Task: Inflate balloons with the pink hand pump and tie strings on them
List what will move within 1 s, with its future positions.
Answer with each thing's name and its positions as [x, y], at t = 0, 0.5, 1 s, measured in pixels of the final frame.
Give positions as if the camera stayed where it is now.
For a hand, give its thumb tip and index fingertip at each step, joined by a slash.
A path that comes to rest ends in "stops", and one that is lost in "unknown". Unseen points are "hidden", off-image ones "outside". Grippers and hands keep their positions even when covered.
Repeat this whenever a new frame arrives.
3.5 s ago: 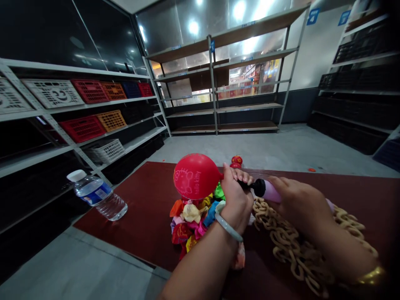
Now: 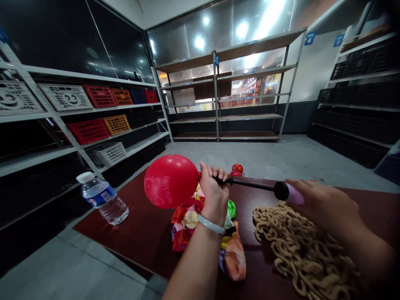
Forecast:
red Hello Kitty balloon: [171, 181] [195, 186] [171, 179]
pink hand pump: [299, 196] [280, 202] [298, 196]
left hand: [200, 161]/[211, 175] [230, 171]/[242, 186] [203, 160]/[211, 177]
right hand: [292, 198]/[287, 183] [273, 204]/[270, 187] [292, 198]/[285, 184]

